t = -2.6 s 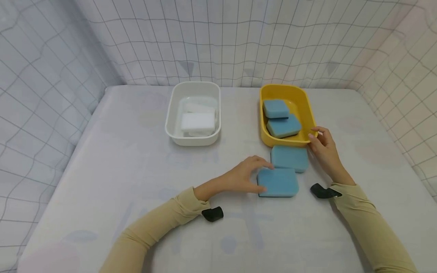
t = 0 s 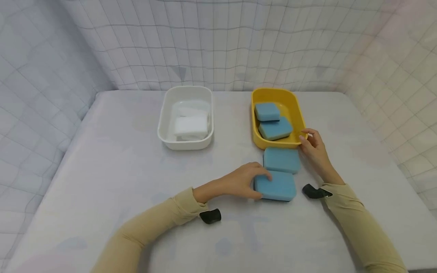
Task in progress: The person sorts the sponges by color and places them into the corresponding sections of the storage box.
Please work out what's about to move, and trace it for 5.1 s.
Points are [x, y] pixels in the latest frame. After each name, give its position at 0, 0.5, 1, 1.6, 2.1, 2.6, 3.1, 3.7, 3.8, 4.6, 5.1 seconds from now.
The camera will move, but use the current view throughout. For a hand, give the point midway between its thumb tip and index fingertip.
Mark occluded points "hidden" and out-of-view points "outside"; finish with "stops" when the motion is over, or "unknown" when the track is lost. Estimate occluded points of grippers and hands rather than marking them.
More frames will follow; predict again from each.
blue sponge: [274, 186] [276, 165] [273, 147] [274, 138] [278, 131] [277, 127] [278, 124] [278, 122] [278, 121] [280, 118] [280, 118]
left hand: [260, 189] [259, 170] [256, 151] [258, 143] [262, 136] [263, 131] [265, 129] [266, 126] [266, 126] [265, 122] [268, 123]

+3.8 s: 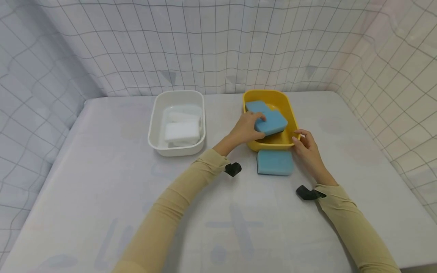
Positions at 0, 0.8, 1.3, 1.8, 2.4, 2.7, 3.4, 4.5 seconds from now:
left hand: [258, 128] [257, 124] [260, 125] [260, 125] [256, 128] [256, 134] [258, 154] [258, 165]

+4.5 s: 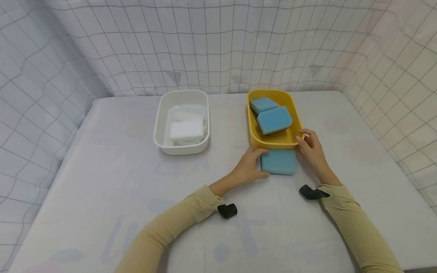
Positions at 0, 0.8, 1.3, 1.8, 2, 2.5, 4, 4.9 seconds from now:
blue sponge: [279, 162] [282, 163] [282, 164] [283, 165] [284, 165] [285, 157] [276, 125] [276, 130]
left hand: [262, 164] [266, 166] [266, 166] [266, 168] [266, 168] [266, 160] [260, 129] [263, 132]

